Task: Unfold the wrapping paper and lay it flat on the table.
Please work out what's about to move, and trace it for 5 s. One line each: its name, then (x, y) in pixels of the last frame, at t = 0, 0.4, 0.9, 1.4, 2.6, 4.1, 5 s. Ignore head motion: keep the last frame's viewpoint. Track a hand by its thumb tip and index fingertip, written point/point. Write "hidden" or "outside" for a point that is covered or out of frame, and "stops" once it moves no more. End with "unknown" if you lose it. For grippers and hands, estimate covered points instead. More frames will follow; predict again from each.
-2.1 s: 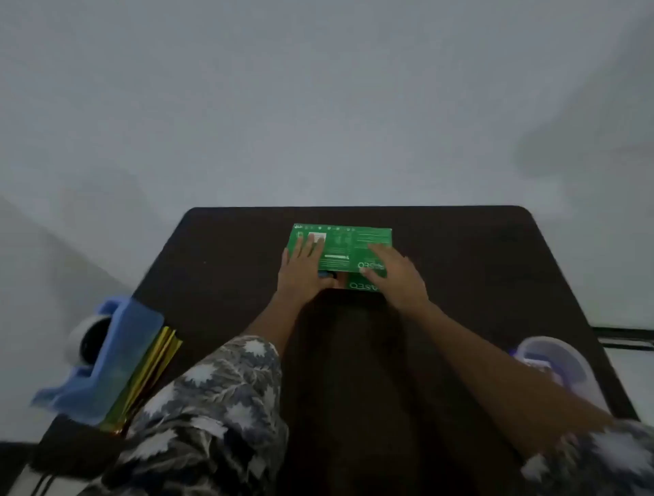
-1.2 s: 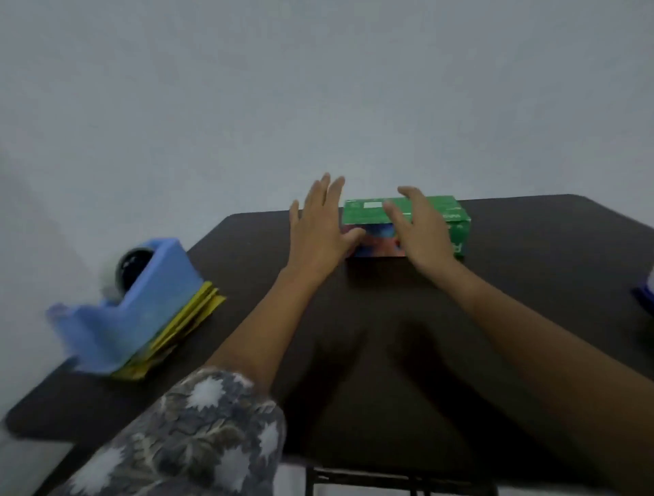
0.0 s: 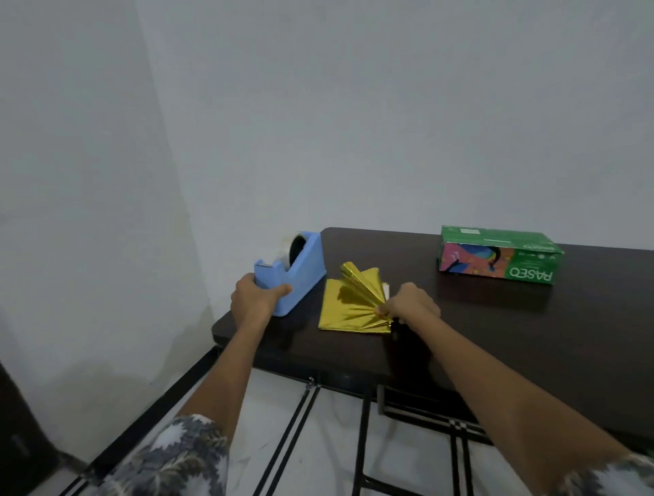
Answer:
green Paseo tissue box: (500, 255) (500, 255) (500, 255) (516, 263) outside stops
gold and silver wrapping paper: (355, 302) (445, 312) (433, 326) (439, 314) (462, 289) (475, 320) (460, 324)
left hand: (290, 284)/(266, 286) (439, 276)/(426, 260) (480, 303)/(459, 283) (487, 273)/(466, 277) (399, 279)/(402, 276) (430, 278)/(426, 274) (546, 307)/(538, 262)
right hand: (376, 309)/(396, 302) (482, 287)/(499, 320) (501, 254)/(510, 222) (521, 262)/(515, 241) (501, 314)/(526, 294) (541, 293)/(543, 295) (560, 290)/(560, 297)

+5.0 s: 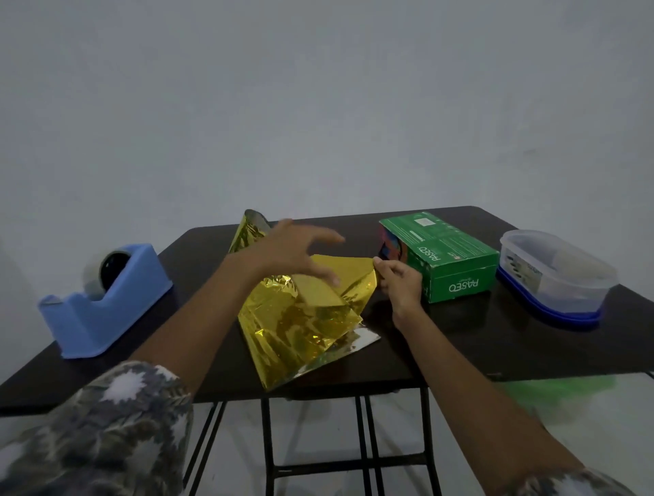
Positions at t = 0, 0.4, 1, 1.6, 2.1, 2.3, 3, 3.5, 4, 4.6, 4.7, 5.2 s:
gold and silver wrapping paper: (301, 310) (311, 306) (309, 289) (317, 309) (310, 320) (315, 316) (319, 318) (335, 329) (333, 330) (332, 329) (335, 328) (317, 311)
left hand: (344, 284)/(346, 240) (303, 276)/(310, 276) (231, 211)/(223, 213) (261, 327)/(255, 313) (288, 264)/(281, 247) (291, 304)/(281, 293) (313, 276)/(301, 265) (351, 282)/(334, 270) (330, 277)/(318, 281) (303, 277)/(299, 276) (314, 270)/(316, 273) (318, 266)/(327, 266)
right hand: (375, 260)/(373, 267) (391, 254)/(385, 263) (327, 301)/(340, 286) (333, 306)/(360, 281) (334, 306)/(351, 270) (312, 320)/(347, 285) (307, 317)/(344, 279) (358, 253)/(374, 232) (404, 262)/(469, 227) (342, 290)/(337, 290) (344, 273)/(342, 265) (336, 255)/(350, 249)

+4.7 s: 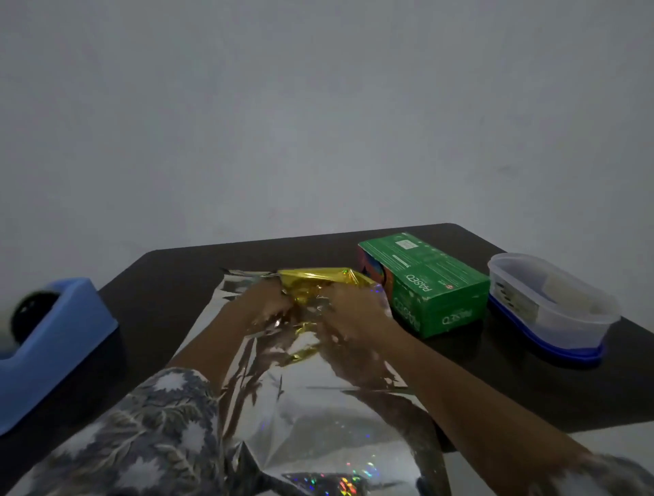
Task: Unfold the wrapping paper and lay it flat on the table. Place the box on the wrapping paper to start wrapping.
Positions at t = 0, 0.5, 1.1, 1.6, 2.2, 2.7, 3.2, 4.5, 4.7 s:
green Paseo tissue box: (423, 283) (423, 283) (423, 283) (423, 283) (331, 255) (281, 295) (271, 284) (320, 293) (319, 294)
gold and silver wrapping paper: (312, 366) (292, 344) (302, 354) (313, 365) (313, 364) (283, 364) (287, 357) (328, 355) (327, 355)
left hand: (287, 300)/(289, 302) (291, 295)/(302, 294) (291, 279)/(291, 278) (316, 327)/(311, 313) (283, 272)/(283, 267) (238, 287)/(231, 297) (228, 287)/(224, 306) (326, 276)/(325, 266) (326, 276)/(326, 264)
right hand: (321, 304)/(319, 294) (312, 280)/(327, 272) (317, 302)/(335, 283) (381, 278)/(430, 224) (340, 264)/(355, 201) (305, 252)/(316, 229) (350, 263)/(347, 270) (387, 289)/(380, 286) (381, 271)/(380, 268)

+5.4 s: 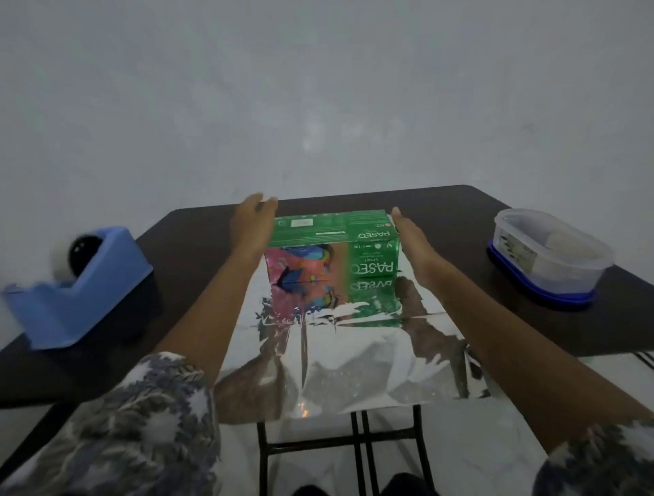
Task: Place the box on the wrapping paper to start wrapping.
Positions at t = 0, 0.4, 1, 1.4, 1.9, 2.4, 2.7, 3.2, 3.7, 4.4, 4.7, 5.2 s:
green Paseo tissue box: (331, 245) (328, 247) (323, 253) (328, 258) (328, 258) (328, 258) (328, 258) (328, 258) (328, 258) (328, 258) (331, 260) (335, 260)
gold and silver wrapping paper: (335, 307) (335, 307) (335, 307) (335, 307) (329, 311) (332, 303) (328, 281) (326, 306) (325, 306) (329, 305) stops
left hand: (280, 201)/(270, 201) (281, 235)/(280, 234) (276, 242)/(276, 238) (241, 222)/(245, 237) (276, 216)/(277, 210) (277, 208)/(279, 202) (261, 179)/(264, 167) (251, 237)/(257, 233) (249, 252)/(230, 237) (275, 259)/(267, 248) (296, 273)/(283, 261) (293, 274)/(286, 260)
right hand: (392, 208)/(389, 215) (384, 228)/(376, 227) (377, 229)/(377, 228) (407, 211)/(399, 222) (369, 214)/(374, 205) (368, 207)/(372, 204) (377, 175)/(379, 160) (393, 230)/(382, 232) (314, 262)/(308, 226) (311, 265)/(307, 215) stops

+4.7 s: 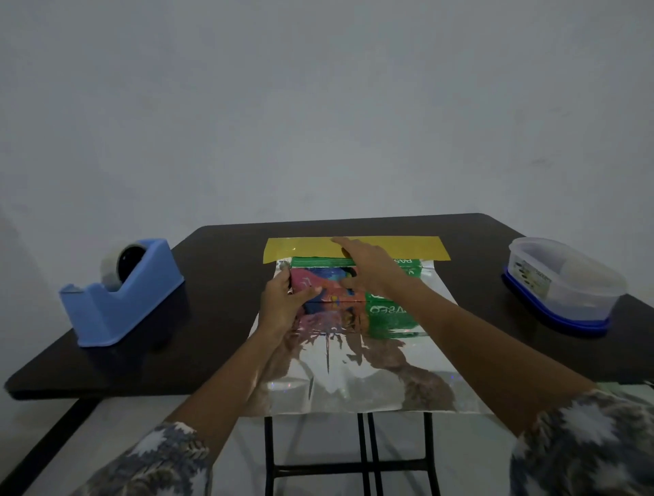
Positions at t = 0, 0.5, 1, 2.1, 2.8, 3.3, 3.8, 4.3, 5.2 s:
left hand: (320, 288)/(308, 277) (317, 289)/(311, 275) (299, 267)/(291, 255) (329, 278)/(324, 258) (323, 286)/(311, 226) (320, 281)/(320, 251) (320, 281)/(318, 253) (302, 248)/(301, 242) (305, 263)/(303, 257)
right hand: (336, 281)/(332, 234) (338, 281)/(335, 234) (340, 282)/(336, 234) (373, 268)/(372, 253) (374, 276)/(385, 224) (383, 278)/(385, 252) (419, 240)/(423, 215) (341, 268)/(333, 247) (368, 268)/(356, 250)

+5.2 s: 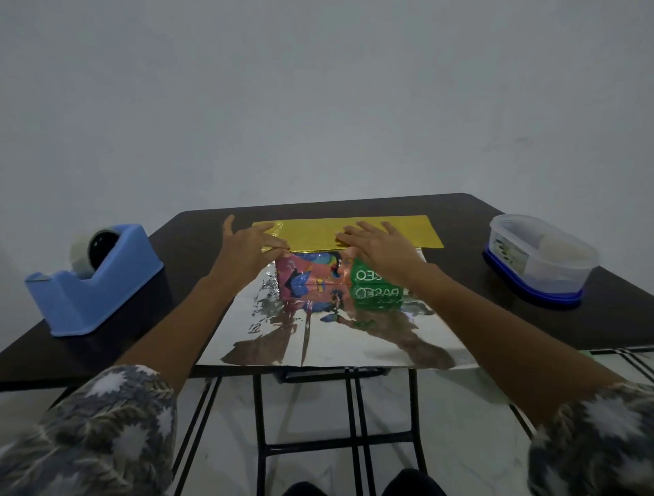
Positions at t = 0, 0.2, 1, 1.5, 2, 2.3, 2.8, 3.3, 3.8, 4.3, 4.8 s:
blue tape dispenser: (95, 279) (95, 279) (95, 279) (95, 279) (95, 279) (95, 280) (187, 262) (203, 259) stops
left hand: (285, 246)/(284, 239) (285, 247)/(283, 242) (286, 249)/(284, 244) (287, 248)/(287, 241) (109, 235)/outside (102, 289)/(48, 286) (196, 269)/(151, 261) (212, 267)/(157, 252) (288, 249)/(292, 242) (287, 250)/(290, 245) (286, 250)/(289, 239)
right hand: (349, 249)/(338, 231) (391, 247)/(378, 230) (394, 250)/(391, 238) (309, 248)/(301, 229) (310, 246)/(302, 230) (306, 247)/(299, 231) (306, 248)/(301, 232) (306, 248)/(299, 232) (306, 246)/(300, 232) (415, 250)/(406, 232) (388, 263)/(390, 243)

